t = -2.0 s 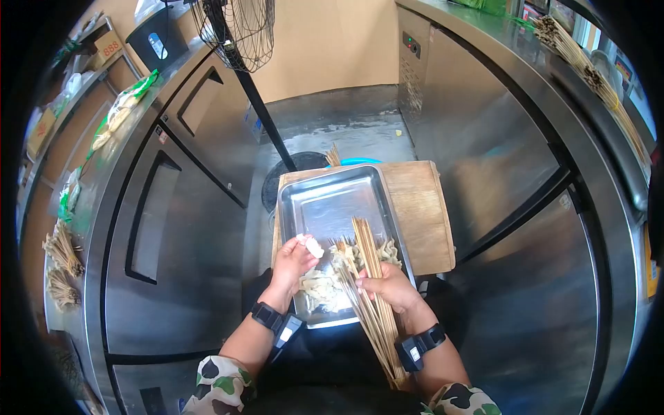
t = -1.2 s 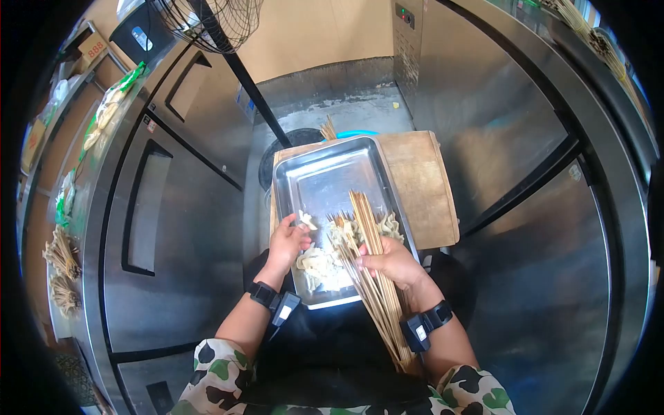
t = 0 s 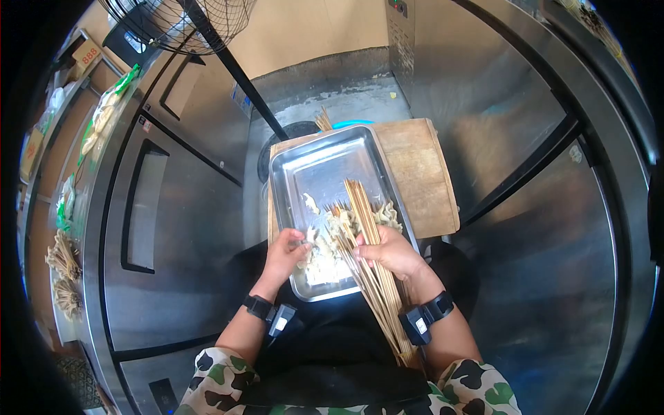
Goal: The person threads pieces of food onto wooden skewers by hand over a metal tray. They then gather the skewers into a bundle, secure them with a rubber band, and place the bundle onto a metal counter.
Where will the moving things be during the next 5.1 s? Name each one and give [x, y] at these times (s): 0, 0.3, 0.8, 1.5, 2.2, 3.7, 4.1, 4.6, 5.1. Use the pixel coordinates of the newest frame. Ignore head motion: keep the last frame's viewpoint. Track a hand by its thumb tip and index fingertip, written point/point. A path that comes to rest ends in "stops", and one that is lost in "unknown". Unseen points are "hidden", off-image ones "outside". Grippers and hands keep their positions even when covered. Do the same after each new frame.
pale food piece: hidden hidden [310, 247] [313, 252] [322, 247] [327, 197] [330, 196] stops
left hand: [308, 247]/[303, 241] [322, 267]/[323, 256] [306, 252]/[308, 249] [310, 258]/[308, 256] [323, 251]/[321, 252] [324, 195]/[325, 186] [327, 196]/[326, 186] [325, 201]/[327, 195] [325, 201]/[326, 191]

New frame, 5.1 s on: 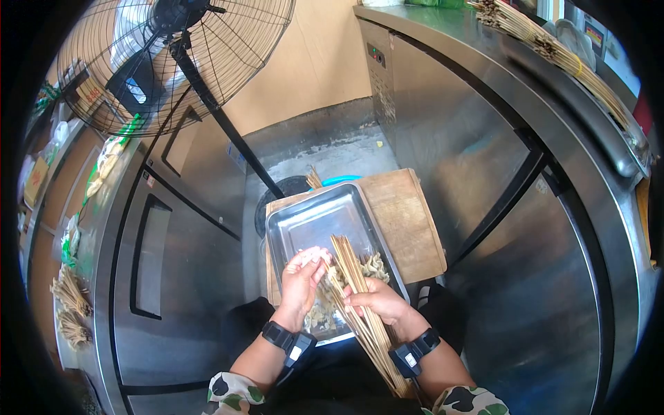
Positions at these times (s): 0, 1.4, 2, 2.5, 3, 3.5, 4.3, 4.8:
pale food piece: [323, 256] [319, 264] [320, 264] [318, 264] [318, 263] [321, 265] [335, 278] hidden
left hand: [316, 258]/[317, 249] [303, 260]/[305, 253] [311, 260]/[314, 251] [305, 262]/[306, 255] [313, 260]/[315, 253] [315, 264]/[321, 258] [330, 277]/[331, 270] [329, 268]/[332, 265]

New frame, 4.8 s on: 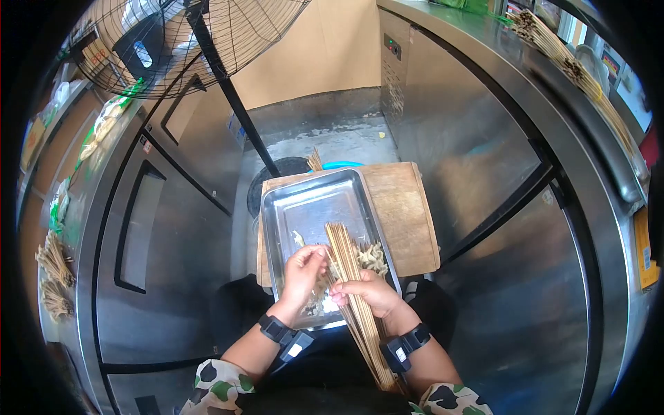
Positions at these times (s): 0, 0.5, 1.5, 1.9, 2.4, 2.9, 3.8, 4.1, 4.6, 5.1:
pale food piece: hidden hidden hidden hidden [296, 252] [303, 239] [313, 250] [317, 251] [322, 260] [323, 261]
left hand: [326, 252]/[329, 250] [311, 255]/[312, 255] [314, 253]/[312, 238] [307, 284]/[313, 280] [299, 258]/[299, 258] [305, 243]/[307, 236] [312, 248]/[312, 243] [314, 247]/[315, 238] [313, 254]/[317, 247] [315, 254]/[315, 246]

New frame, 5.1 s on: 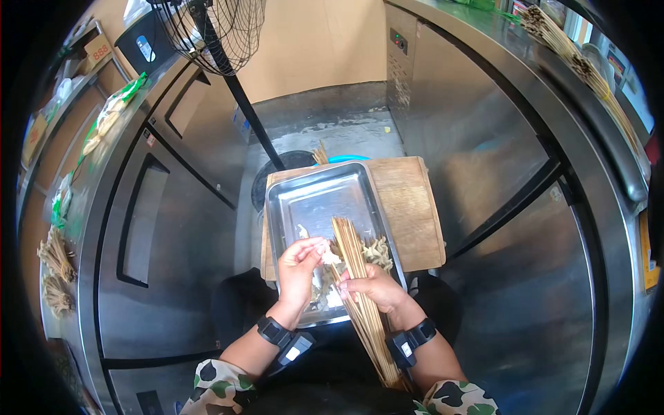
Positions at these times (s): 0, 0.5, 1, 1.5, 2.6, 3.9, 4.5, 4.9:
pale food piece: [329, 255] [338, 265] hidden hidden hidden hidden hidden hidden
left hand: [320, 248]/[320, 239] [331, 261]/[329, 255] [337, 250]/[336, 245] [326, 240]/[330, 240] [311, 245]/[305, 225] [298, 237]/[300, 231] [300, 226]/[300, 218] [306, 239]/[308, 230]

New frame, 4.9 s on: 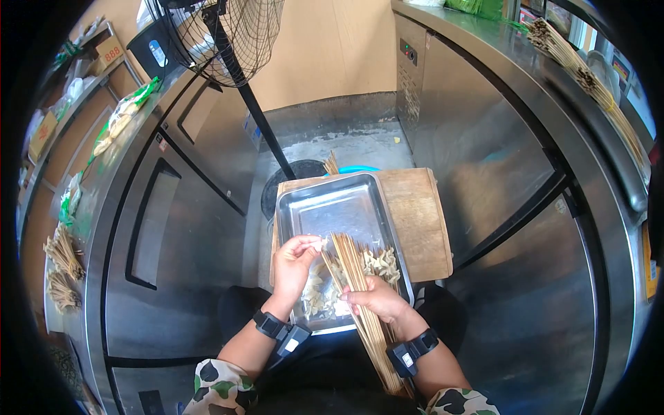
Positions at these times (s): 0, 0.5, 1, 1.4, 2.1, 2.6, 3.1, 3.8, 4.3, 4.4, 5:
pale food piece: [319, 244] [321, 245] [317, 244] [321, 248] [332, 262] [337, 263] hidden hidden hidden hidden hidden
left hand: [316, 248]/[318, 239] [317, 245]/[319, 241] [314, 241]/[314, 237] [315, 240]/[318, 231] [326, 257]/[327, 251] [333, 259]/[330, 261] [346, 257]/[349, 260] [319, 255]/[317, 245] [308, 251]/[306, 238] [306, 262]/[307, 256] [314, 264]/[315, 261]
right hand: [343, 297]/[345, 295] [343, 297]/[346, 295] [343, 298]/[345, 295] [344, 298]/[346, 295] [345, 295]/[347, 292] [346, 295]/[347, 291] [335, 294]/[332, 297] [340, 294]/[336, 292] stops

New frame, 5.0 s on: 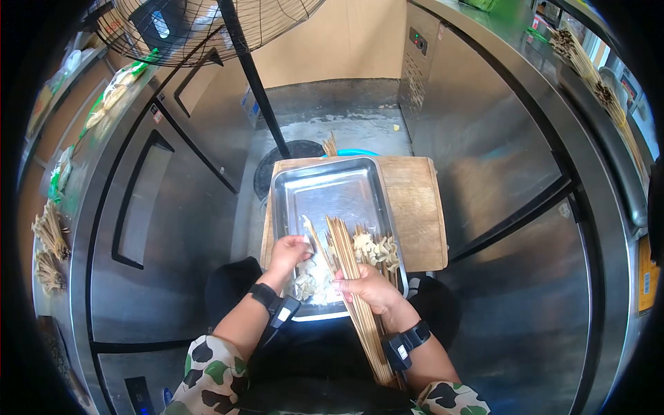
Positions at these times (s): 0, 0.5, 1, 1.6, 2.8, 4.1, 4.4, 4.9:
pale food piece: [308, 249] [302, 221] [305, 226] [308, 232] [366, 234] hidden hidden hidden
left hand: [309, 247]/[309, 244] [298, 223]/[301, 213] [303, 225]/[306, 219] [303, 222]/[309, 220] [344, 249]/[347, 243] [309, 245]/[302, 226] [298, 227]/[301, 218] [302, 230]/[306, 226]

